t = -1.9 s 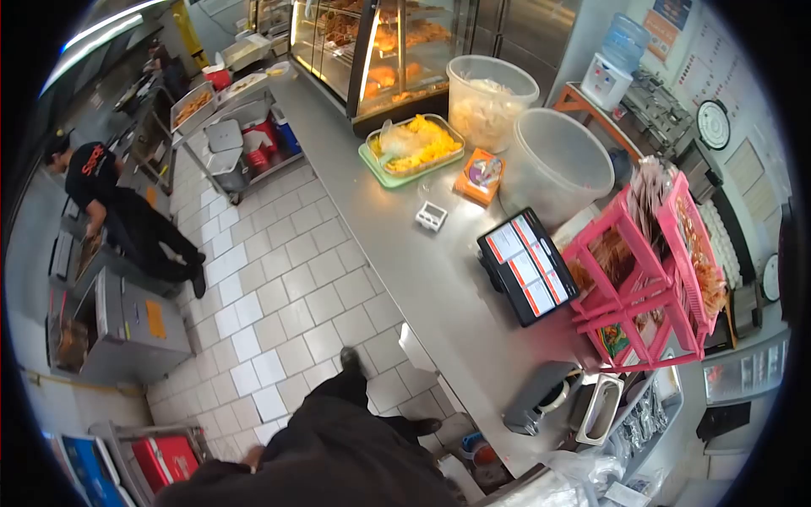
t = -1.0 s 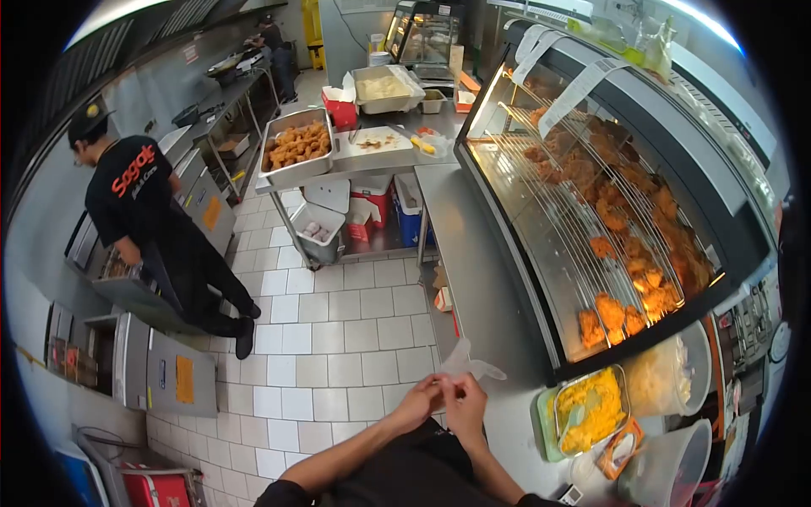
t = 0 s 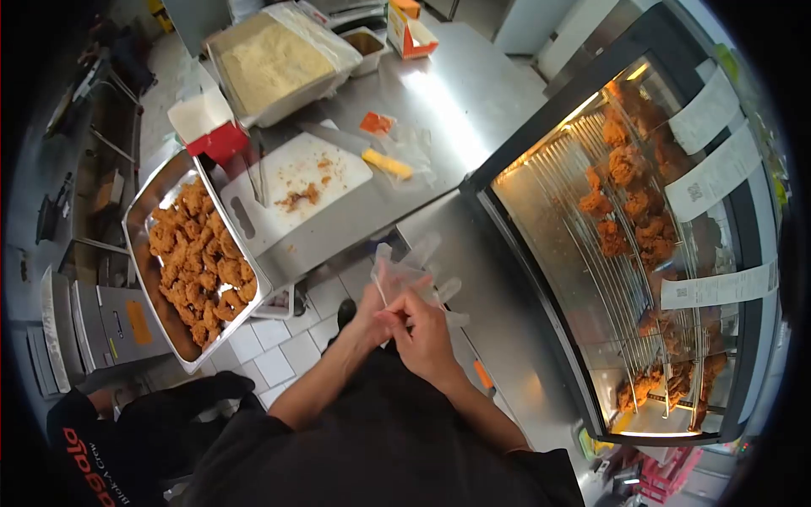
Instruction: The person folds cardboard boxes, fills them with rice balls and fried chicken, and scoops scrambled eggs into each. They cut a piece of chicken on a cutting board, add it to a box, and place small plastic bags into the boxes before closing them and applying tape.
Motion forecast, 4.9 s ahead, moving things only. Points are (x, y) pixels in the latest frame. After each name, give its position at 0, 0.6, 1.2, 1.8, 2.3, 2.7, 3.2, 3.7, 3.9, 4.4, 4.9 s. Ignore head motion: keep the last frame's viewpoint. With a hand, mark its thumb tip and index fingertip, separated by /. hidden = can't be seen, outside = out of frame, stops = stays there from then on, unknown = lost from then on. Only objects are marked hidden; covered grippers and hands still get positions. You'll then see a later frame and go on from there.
left hand: (380, 262)/(412, 265) (379, 342)/(403, 363) (429, 393)/(431, 407) (500, 358)/(509, 351) (498, 361)/(500, 358) (496, 367)/(497, 364) (496, 362)/(498, 359) stops
right hand: (379, 310)/(393, 317) (376, 378)/(385, 368) (418, 452)/(417, 450) (500, 377)/(499, 378) (496, 372)/(502, 370) (496, 374)/(501, 372) (497, 373)/(502, 369) (498, 371)/(506, 367) (500, 371)/(506, 367) (499, 368)/(512, 366) (501, 364)/(512, 365)

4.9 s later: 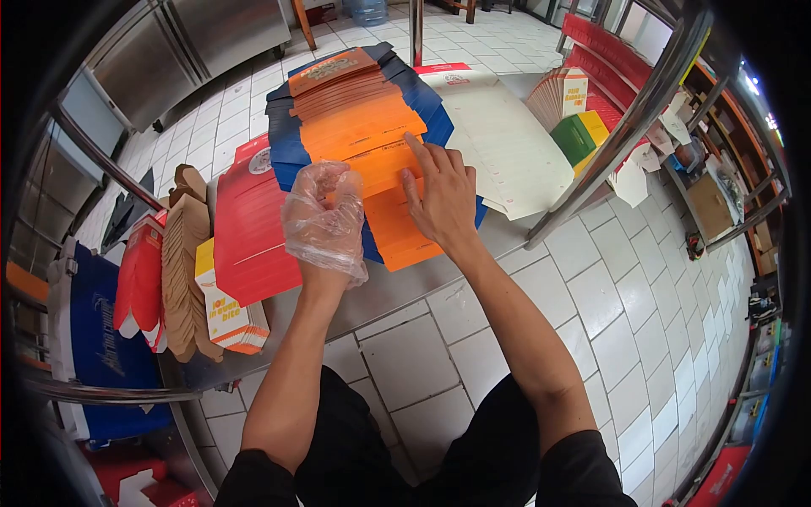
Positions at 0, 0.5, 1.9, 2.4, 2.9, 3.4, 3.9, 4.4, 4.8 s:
left hand: (356, 178)/(345, 172) (360, 143)/(344, 130) unknown
right hand: (407, 173)/(414, 137) (406, 156)/(416, 149) unknown

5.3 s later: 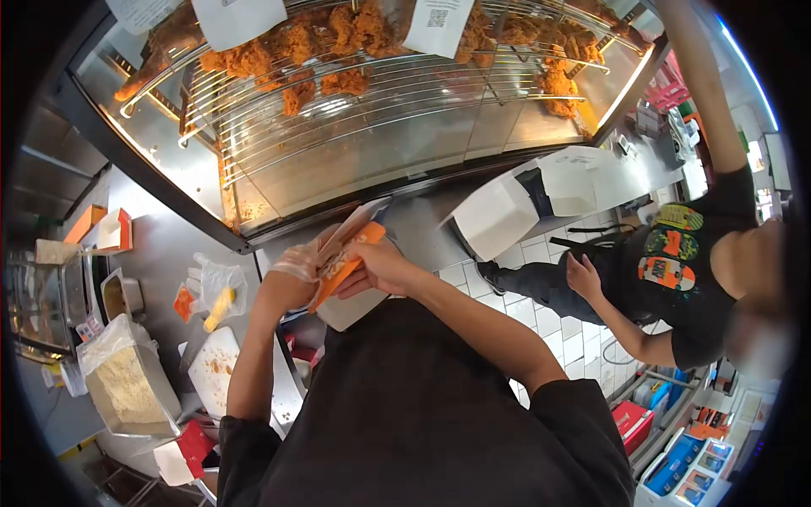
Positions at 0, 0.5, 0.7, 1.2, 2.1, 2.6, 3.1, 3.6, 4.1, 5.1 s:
orange and blue cardboard box: (348, 266) (408, 264) (440, 234) (487, 218) (487, 218) (487, 218) (487, 218) (487, 218) hidden hidden
orange and blue cardboard box: hidden (301, 286) (306, 290) (316, 290) (359, 251) (393, 252) (393, 252) (393, 252) (393, 252) hidden
orange and blue cardboard box: hidden hidden hidden hidden (274, 286) (298, 287) stops
left hand: (327, 268)/(338, 228) (245, 288)/(254, 270) (261, 274)/(265, 251) (290, 268)/(284, 234) (227, 272)/(238, 253) (259, 333)/(253, 321) (313, 316)/(263, 336) (343, 430)/(345, 417) (359, 505)/(355, 501) (290, 324)/(278, 321)
right hand: (344, 245)/(332, 255) (432, 249)/(417, 245) (462, 202)/(453, 200) (301, 255)/(306, 265) (369, 205)/(350, 221) (514, 263)/(504, 266) (467, 313)/(449, 282) (356, 423)/(352, 417) (304, 465)/(289, 455) (282, 312)/(279, 309)

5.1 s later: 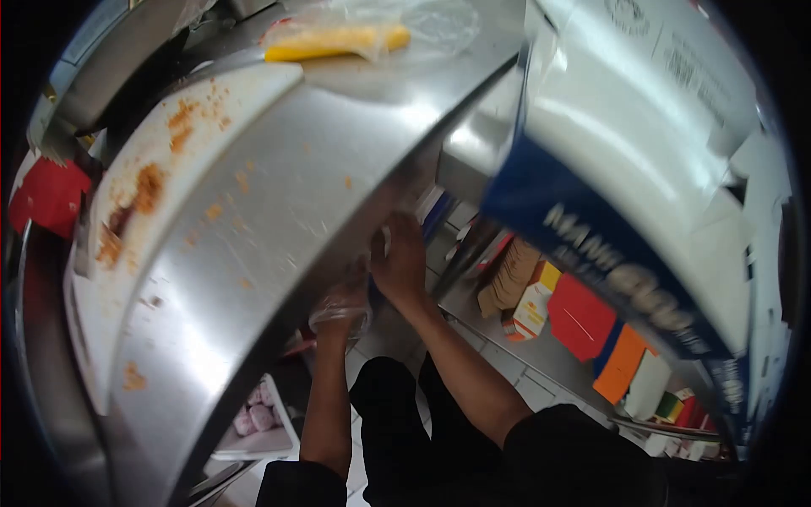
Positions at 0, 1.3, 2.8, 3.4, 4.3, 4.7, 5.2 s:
wrapped rice ball: hidden hidden hidden hidden (603, 159) (618, 188) (618, 188)
wrapped rice ball: hidden hidden hidden hidden outside hidden (750, 285)
left hand: (354, 270)/(348, 243) (284, 311)/(270, 274) (239, 340)/(253, 306) (234, 344)/(245, 304) unknown
right hand: (379, 233)/(378, 224) (287, 251)/(286, 200) (254, 345)/(236, 278) (340, 168)/(343, 152) (634, 169)/(648, 120) unknown

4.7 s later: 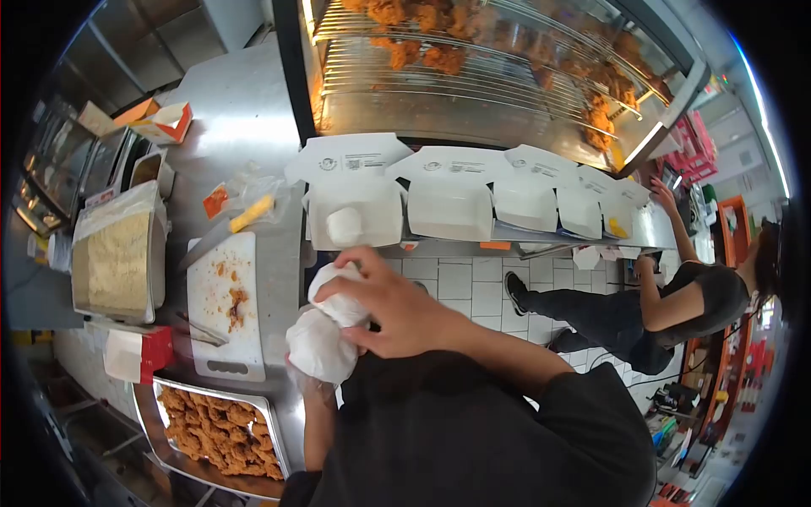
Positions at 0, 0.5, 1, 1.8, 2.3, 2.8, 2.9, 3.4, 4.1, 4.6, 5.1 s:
wrapped rice ball: (340, 292) (437, 198) (441, 206) (441, 206) (441, 206) (441, 206) (441, 206) (441, 206) (441, 206) (441, 206) hidden
wrapped rice ball: (321, 345) (367, 301) (434, 243) (506, 210) (506, 210) (506, 210) (506, 210) (506, 210) (506, 210) hidden hidden
wrapped rice ball: hidden (419, 263) (538, 205) (630, 214) (605, 217) (605, 217) (605, 217) (605, 217) (605, 217) hidden hidden
wrapped rice ball: hidden hidden hidden (601, 212) (568, 209) (585, 204) (585, 204) (585, 204) (585, 204) hidden hidden
piece of fried chicken: hidden hidden hidden hidden hidden hidden hidden (554, 52) (606, 92) (289, 346) (328, 462)
left hand: (289, 339)/(316, 301) (346, 266)/(388, 250) (474, 222)/(457, 203) (609, 207)/(601, 207) (572, 215)/(570, 199) (517, 252)/(498, 239) (471, 267)/(459, 263) (557, 144)/(560, 127) (641, 109)/(651, 92) (307, 358)/(306, 360) (314, 482)/(312, 476)
right hand: (350, 333)/(328, 304) (437, 206)/(444, 192) (516, 207)/(528, 191) (624, 209)/(625, 212) (636, 219)/(639, 213) (566, 112)/(565, 96) (557, 104)/(551, 89) (544, 109)/(553, 95) (607, 222)/(605, 216) (471, 260)/(455, 256) (233, 400)/(232, 387)

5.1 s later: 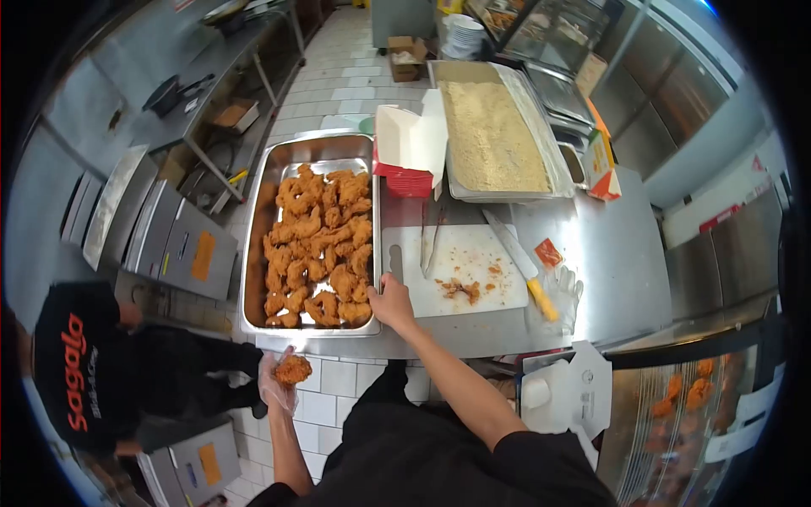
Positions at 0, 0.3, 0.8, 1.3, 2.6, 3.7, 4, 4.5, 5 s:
piece of fried chicken: (293, 369) (290, 359) (287, 350) (279, 378) (583, 251) (344, 309) (431, 269) (447, 261) (440, 261)
steel tray of fried chicken: (317, 241) (322, 236) (320, 232) (301, 256) (642, 248) (627, 262) stops
metal tongs: (430, 241) (430, 241) (430, 241) (430, 241) (430, 241) (398, 215) (403, 234) stops
fried chicken scraps: (460, 290) (460, 290) (460, 290) (460, 290) (460, 290) (460, 290) (460, 290) (496, 274) (507, 280)
left hand: (274, 360)/(279, 355) (278, 335)/(284, 333) (276, 326)/(279, 328) (257, 349)/(252, 343) (607, 224)/(601, 220) (333, 298)/(331, 294) (423, 265)/(413, 257) (448, 259)/(439, 251) (498, 280)/(502, 273)
right hand: (371, 287)/(383, 284) (368, 277)/(377, 272) (365, 251)/(372, 246) (351, 248)/(355, 249) (653, 296)/(651, 299) (392, 249)/(409, 235) (519, 291)/(517, 274) (504, 286)/(512, 280) (513, 284)/(518, 282)

